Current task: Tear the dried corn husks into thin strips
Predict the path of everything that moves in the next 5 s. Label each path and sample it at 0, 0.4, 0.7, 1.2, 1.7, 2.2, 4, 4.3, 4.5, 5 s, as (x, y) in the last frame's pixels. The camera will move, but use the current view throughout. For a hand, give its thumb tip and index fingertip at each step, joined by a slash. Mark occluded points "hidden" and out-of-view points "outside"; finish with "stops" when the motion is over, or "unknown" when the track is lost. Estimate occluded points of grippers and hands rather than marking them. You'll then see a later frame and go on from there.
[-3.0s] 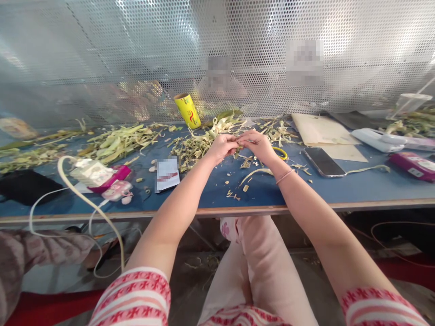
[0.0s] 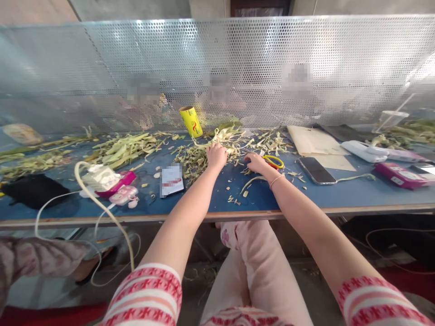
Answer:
scissors with red and yellow handles: (271, 161) (271, 161) (271, 161) (271, 161) (271, 161) (271, 161) (271, 161) (263, 162) stops
broad pale corn husk piece: hidden (240, 153) (237, 151) (240, 153) (242, 153) (239, 155) (229, 149) (228, 153) (229, 156) (230, 159)
left hand: (227, 153)/(228, 155) (225, 145)/(225, 149) (234, 149)/(234, 152) (240, 157)/(235, 152) (240, 154)/(238, 152) (237, 150)/(238, 152) (226, 143)/(227, 146) (226, 147)/(226, 149) (226, 151)/(229, 149) (228, 155)/(231, 156)
right hand: (249, 165)/(243, 161) (244, 157)/(240, 155) (239, 154)/(238, 150) (244, 153)/(242, 153) (242, 152)/(244, 153) (241, 151)/(241, 152) (256, 154)/(255, 150) (265, 168)/(270, 156) (262, 167)/(269, 157) (256, 159)/(265, 163)

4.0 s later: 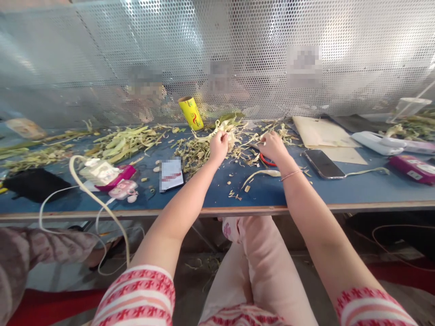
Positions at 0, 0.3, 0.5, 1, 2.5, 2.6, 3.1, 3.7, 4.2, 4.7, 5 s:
scissors with red and yellow handles: (265, 157) (265, 155) (264, 155) (264, 152) (259, 149) (259, 149) (257, 150) (254, 151) (251, 152) (259, 146) (264, 156)
broad pale corn husk piece: (230, 141) (230, 145) (231, 149) (231, 152) (229, 147) (230, 147) (232, 145) (229, 147) (231, 147) (220, 130) (217, 137)
left hand: (227, 134)/(228, 138) (227, 139)/(228, 141) (228, 143)/(231, 141) (229, 148)/(232, 149) (229, 141)/(229, 142) (231, 143)/(231, 143) (233, 143)/(234, 144) (232, 138)/(231, 139) (236, 141)/(234, 142) (216, 127)/(216, 129) (212, 128)/(212, 128)
right hand: (259, 147)/(259, 143) (269, 161)/(274, 148) (265, 160)/(273, 150) (259, 151)/(269, 156) (258, 153)/(264, 147) (258, 154)/(263, 149) (254, 157)/(259, 153) (252, 156)/(258, 155) (247, 156)/(254, 154) (256, 147)/(264, 150) (264, 151)/(269, 144)

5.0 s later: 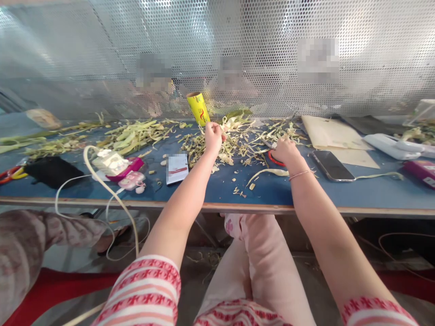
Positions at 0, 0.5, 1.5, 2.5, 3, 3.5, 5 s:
scissors with red and yellow handles: (272, 155) (287, 155) stops
broad pale corn husk piece: (224, 134) (226, 127) (227, 127) (212, 127) (214, 129) hidden hidden
left hand: (219, 125)/(219, 124) (227, 129)/(226, 134) (225, 136)/(228, 135) (214, 127)/(216, 126) (213, 130)/(216, 127) (230, 149)/(222, 150) (245, 138)/(240, 145)
right hand: (271, 150)/(276, 143) (248, 162)/(245, 156) (268, 157)/(258, 156) (231, 165)/(226, 163) (269, 133)/(266, 128) (259, 147)/(254, 147) (253, 143)/(256, 147)

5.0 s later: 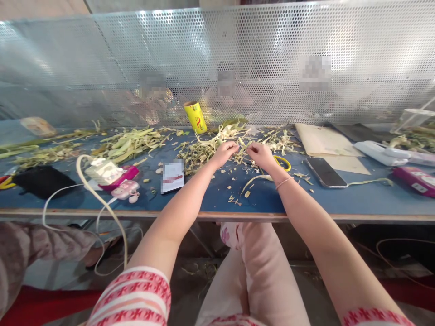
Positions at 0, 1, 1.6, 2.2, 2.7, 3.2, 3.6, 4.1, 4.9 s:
thin corn husk strip: (243, 145) (228, 139) hidden hidden hidden hidden hidden hidden hidden
left hand: (240, 145)/(235, 153) (227, 146)/(232, 142) (243, 148)/(239, 146) (249, 149)/(240, 148) (242, 148)/(239, 146) (230, 145)/(232, 141) (245, 150)/(244, 149) stops
right hand: (247, 150)/(250, 155) (247, 155)/(251, 159) (243, 150)/(243, 151) (242, 150)/(243, 151) (247, 147)/(246, 150) (250, 147)/(248, 149) (248, 152)/(243, 151) (248, 151)/(245, 150) (242, 143)/(247, 153)

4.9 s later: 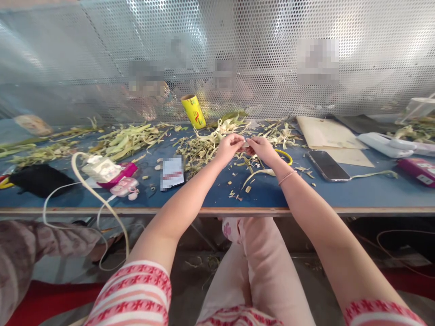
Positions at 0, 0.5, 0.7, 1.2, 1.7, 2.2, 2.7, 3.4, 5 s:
right hand: (242, 137)/(247, 147) (246, 141)/(249, 150) (245, 140)/(249, 150) (247, 143)/(248, 148) stops

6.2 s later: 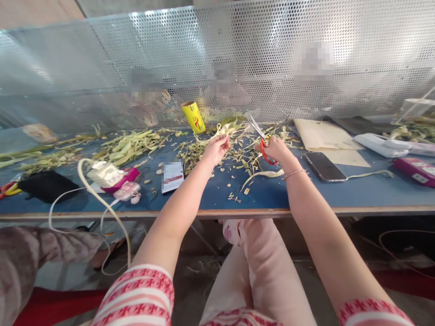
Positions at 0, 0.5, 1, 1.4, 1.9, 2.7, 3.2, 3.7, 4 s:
scissors with red and yellow handles: (264, 142) (250, 149) (250, 150) (261, 146) (274, 158) stops
translucent whitish husk piece: (228, 137) (231, 139) (233, 140) (235, 140) (242, 146) hidden hidden hidden hidden
greenish corn husk strip: hidden hidden hidden hidden hidden (243, 158) (245, 148) (243, 142) (241, 140)
left hand: (228, 138)/(227, 136) (231, 141)/(230, 140) (232, 142)/(232, 139) (234, 142)/(233, 140) (247, 148)/(242, 148) (247, 164)/(241, 164) (247, 152)/(240, 147) (243, 141)/(238, 140) (242, 141)/(239, 141)
right hand: (255, 145)/(267, 143) (241, 153)/(252, 151) (242, 151)/(254, 155) (260, 149)/(267, 150) (245, 149)/(240, 147) (243, 151)/(245, 152) (250, 140)/(250, 141) (247, 142)/(247, 142) (247, 144)/(243, 142)

